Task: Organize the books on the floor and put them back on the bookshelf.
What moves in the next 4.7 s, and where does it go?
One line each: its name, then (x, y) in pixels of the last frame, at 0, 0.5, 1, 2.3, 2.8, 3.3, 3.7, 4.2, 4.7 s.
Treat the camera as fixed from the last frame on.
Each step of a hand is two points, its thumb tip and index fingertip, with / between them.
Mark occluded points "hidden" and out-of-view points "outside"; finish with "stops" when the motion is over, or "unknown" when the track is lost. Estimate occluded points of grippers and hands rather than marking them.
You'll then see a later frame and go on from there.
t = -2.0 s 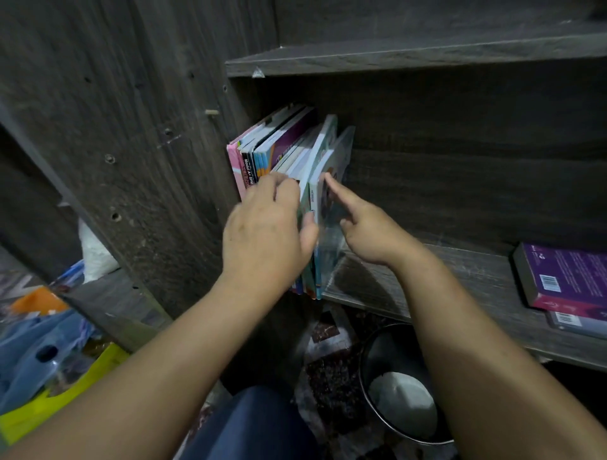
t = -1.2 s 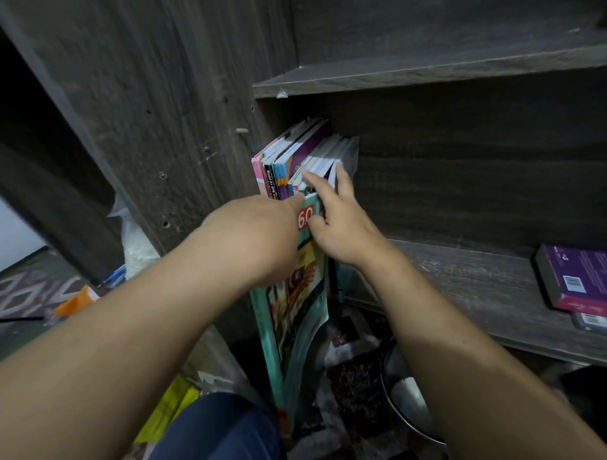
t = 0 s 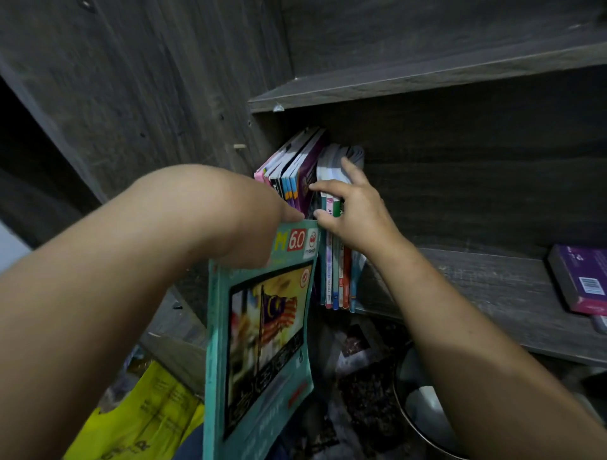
teal workbook marked 6.0: (261, 337) (277, 269) (315, 234) (298, 237) (298, 237) (298, 237) (298, 237) (298, 237) hidden
left hand: (273, 242)/(317, 201) (249, 197)/(270, 160) (294, 207)/(302, 159) (277, 223)/(263, 167) (289, 216)/(267, 157) (297, 245)/(258, 181) (309, 245)/(266, 190) (297, 242)/(274, 187) (562, 330)/(554, 272)
right hand: (316, 211)/(310, 183) (322, 213)/(339, 163) (333, 214)/(357, 172) (336, 258)/(346, 186) (329, 239)/(334, 169) (328, 250)/(340, 168) (336, 244)/(342, 177) (358, 238)/(351, 171) outside

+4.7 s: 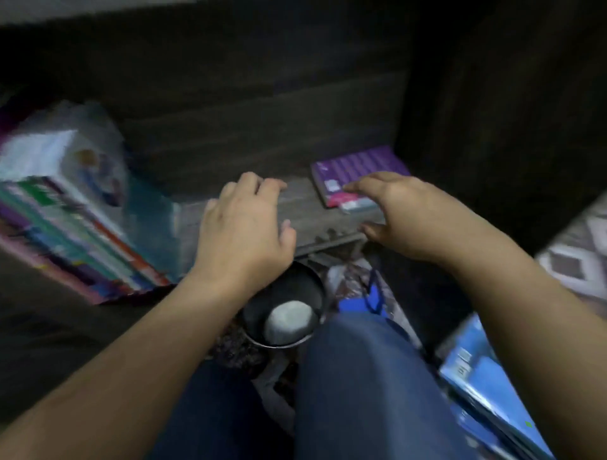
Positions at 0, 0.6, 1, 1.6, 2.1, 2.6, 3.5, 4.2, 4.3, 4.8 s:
blue and black science workbooks: (498, 389) (498, 389) (510, 396) (526, 386) (411, 276) (240, 160) (255, 219) (296, 230) stops
purple-blue book and red-spined book: hidden hidden hidden (536, 388) (536, 388) (536, 388) (536, 388) (536, 388) (539, 373) (549, 369)
left hand: (289, 222)/(278, 182) (523, 358)/(528, 345) (478, 366)/(489, 349) (526, 373)/(539, 346) (409, 283)/(410, 268) (184, 215)/(179, 175) (282, 277)/(268, 234) (504, 385)/(502, 359) (496, 389)/(494, 365) (485, 372)/(492, 352)
right hand: (358, 228)/(342, 184) (567, 428)/(562, 394) (531, 447)/(536, 383) (604, 404)/(580, 374) (466, 317)/(461, 294) (278, 176)/(258, 166) (320, 261)/(311, 232) (519, 429)/(524, 400) (514, 428)/(525, 387) (534, 408)/(527, 369)

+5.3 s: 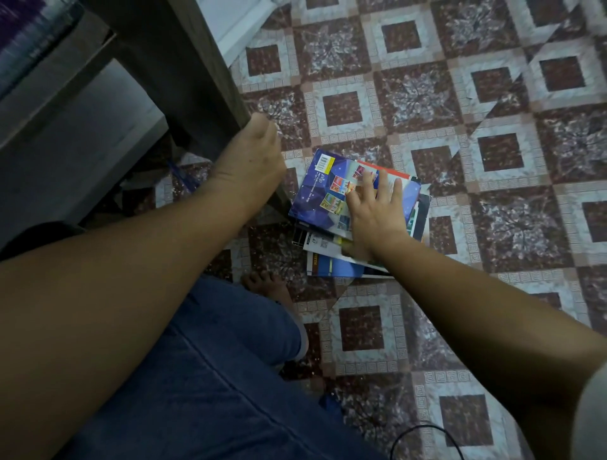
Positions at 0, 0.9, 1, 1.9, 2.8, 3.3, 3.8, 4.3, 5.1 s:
purple-blue book and red-spined book: (353, 197) (348, 194) (350, 187) (347, 174) (313, 198) outside (10, 31) outside outside
dark illustrated paperbacks with yellow spine: hidden (334, 224) (334, 224) (334, 224) (334, 224) (334, 224) (334, 224) (334, 224) (357, 203)
left hand: (267, 167)/(259, 166) (264, 169)/(260, 166) (263, 168)/(259, 168) (263, 171)/(261, 164) (278, 219)/(274, 195) outside outside (37, 88)/(12, 39) unknown
right hand: (339, 245)/(354, 190) (344, 237)/(337, 161) (347, 236)/(339, 165) (356, 175)/(357, 167) (304, 216)/(304, 195) outside outside (116, 132)/(107, 101) (338, 246)/(348, 189)

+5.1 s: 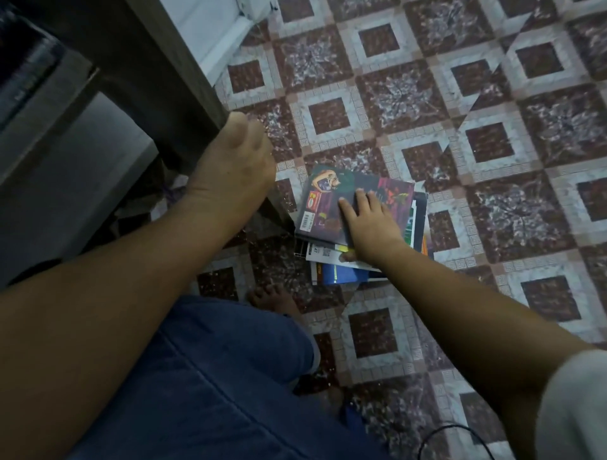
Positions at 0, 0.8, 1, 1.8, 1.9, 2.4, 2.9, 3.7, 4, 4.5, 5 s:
dark illustrated paperbacks with yellow spine: (355, 209) (359, 183) (360, 217) (361, 220) (359, 224) (137, 171) outside outside stops
thin books with white and green cartoon cover: (337, 256) (337, 256) (337, 256) (337, 256) (337, 256) (337, 256) (337, 256) (337, 256) (337, 256) (360, 231) (354, 227)
right hand: (341, 253)/(345, 195) (384, 189)/(378, 185) (376, 221)/(362, 209) (380, 221)/(364, 213) (376, 223)/(360, 217) (63, 197)/(19, 162) outside (101, 134)/(50, 90) (322, 257)/(314, 241) (360, 267)/(353, 215) (358, 251)/(356, 227)

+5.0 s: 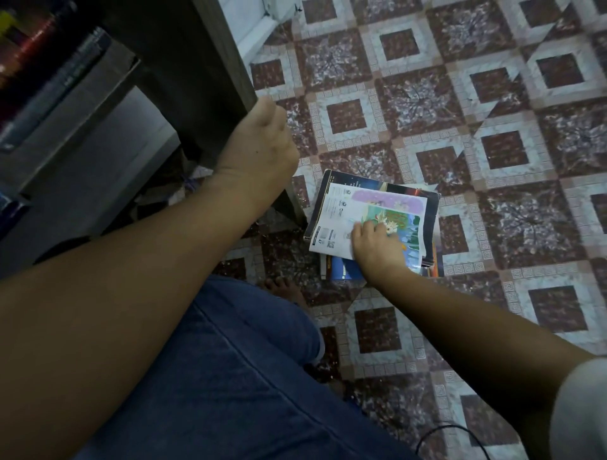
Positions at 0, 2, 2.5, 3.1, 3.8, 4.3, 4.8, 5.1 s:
thin books with white and green cartoon cover: (366, 224) hidden hidden (366, 216) (35, 156) outside outside outside

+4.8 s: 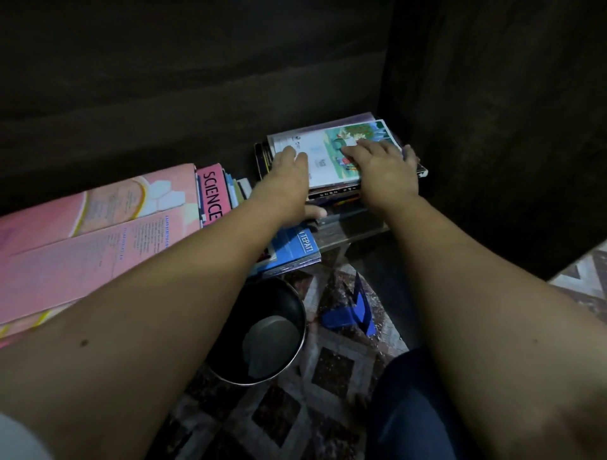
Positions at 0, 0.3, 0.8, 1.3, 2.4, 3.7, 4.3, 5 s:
bunch of tall pink and purple workbooks: (104, 237) (104, 237) (69, 261) (81, 257) outside outside stops
green 7.0 workbook with white back: hidden hidden hidden hidden (146, 245) (154, 242) (120, 221) outside
pale green workbook with orange spine: hidden hidden hidden hidden hidden hidden (197, 238) (147, 240)
left hand: (320, 211)/(300, 158) (295, 221)/(271, 156) (191, 313)/(156, 236) (175, 319)/(161, 241) outside (200, 280)/(177, 232) (131, 250)/(103, 199) outside
right hand: (355, 182)/(348, 141) (336, 197)/(323, 148) (209, 239)/(202, 221) (205, 225)/(223, 195) (238, 279)/(192, 229) (227, 271)/(216, 218) (213, 272)/(238, 224) (175, 228)/(208, 183)

